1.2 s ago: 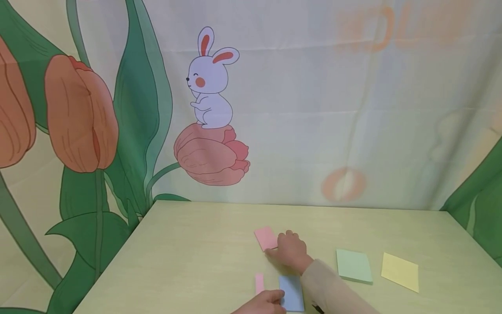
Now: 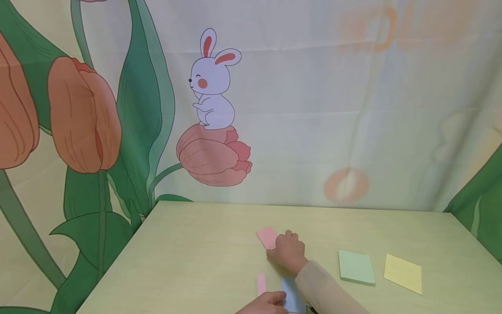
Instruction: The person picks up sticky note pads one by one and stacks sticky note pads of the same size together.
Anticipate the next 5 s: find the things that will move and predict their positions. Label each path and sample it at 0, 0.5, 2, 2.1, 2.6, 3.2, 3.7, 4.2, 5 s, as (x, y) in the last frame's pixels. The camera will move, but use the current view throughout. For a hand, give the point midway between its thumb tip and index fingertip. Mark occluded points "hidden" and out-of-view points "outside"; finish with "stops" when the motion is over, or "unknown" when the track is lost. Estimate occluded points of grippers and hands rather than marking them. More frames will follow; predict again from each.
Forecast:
wide pink sticky note pad: (268, 238) (273, 239) (279, 242) (280, 242) (281, 247) (284, 255) (288, 261) (293, 269) (298, 278)
right hand: (267, 240) (269, 241) (276, 242) (277, 243) (280, 248) (285, 255) (288, 261) (293, 269) (297, 277)

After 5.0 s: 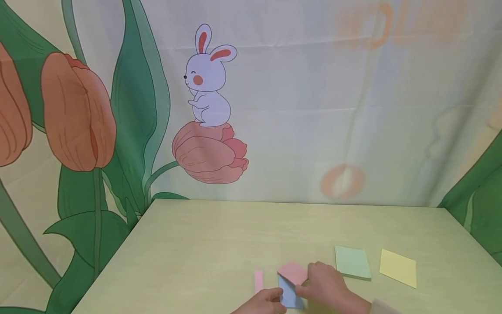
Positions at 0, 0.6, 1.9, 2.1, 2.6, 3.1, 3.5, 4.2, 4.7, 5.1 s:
wide pink sticky note pad: (294, 274) (293, 279) (291, 285) stops
left hand: (276, 285) (276, 285) (279, 283) (276, 284) (276, 282) (277, 283) (277, 284) (277, 281) (275, 266) (276, 264)
right hand: (293, 273) (292, 280) (289, 289) (290, 286) (292, 270) (293, 279) (291, 283) (292, 276) (291, 257) (291, 257)

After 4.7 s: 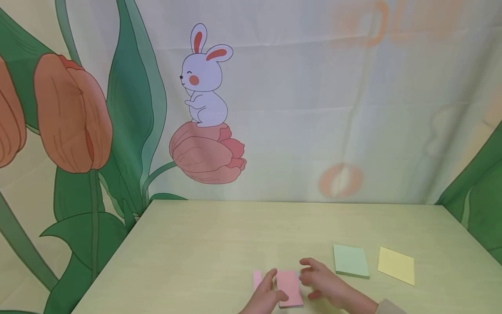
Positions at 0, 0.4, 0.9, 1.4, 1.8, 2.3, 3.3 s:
left hand: (273, 266) (275, 263) (275, 263) (275, 263) (275, 266) (274, 277) unknown

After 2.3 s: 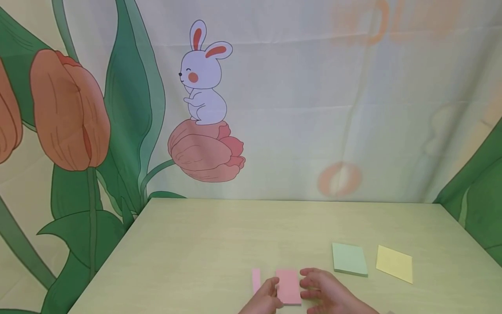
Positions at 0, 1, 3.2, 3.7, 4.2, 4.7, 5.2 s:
wide pink sticky note pad: (288, 286) (287, 280) (286, 272) stops
right hand: (291, 262) (288, 259) (292, 272) (293, 278) (297, 282) (309, 271) (318, 259)

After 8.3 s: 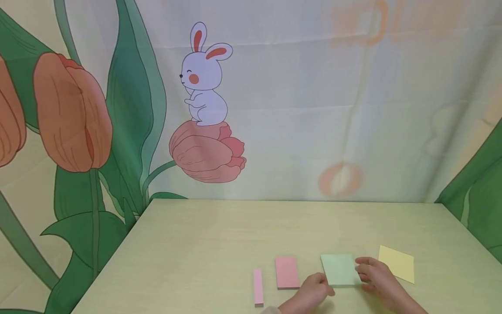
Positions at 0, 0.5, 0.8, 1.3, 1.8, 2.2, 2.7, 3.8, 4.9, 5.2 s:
green square sticky note pad: (340, 270) (338, 274) (336, 275) (334, 277) stops
left hand: (319, 275) (318, 279) (316, 280) (313, 283) (310, 282) (309, 283) (308, 281) (305, 289) (308, 285) (309, 286)
right hand: (339, 252) (336, 255) (334, 256) (333, 260) (331, 263) (329, 263) (328, 262) (341, 258) (365, 257) (367, 256)

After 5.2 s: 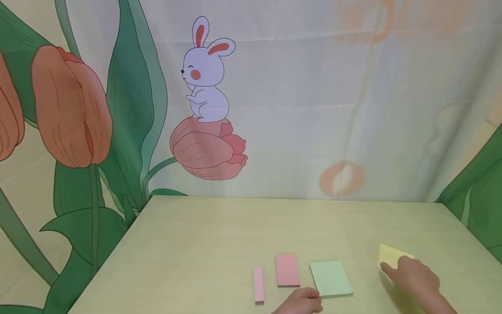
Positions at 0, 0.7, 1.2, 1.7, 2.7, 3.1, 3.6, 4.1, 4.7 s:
yellow square sticky note pad: (395, 258) (395, 258) (395, 258) (395, 258) (395, 258) (387, 258) (385, 261) stops

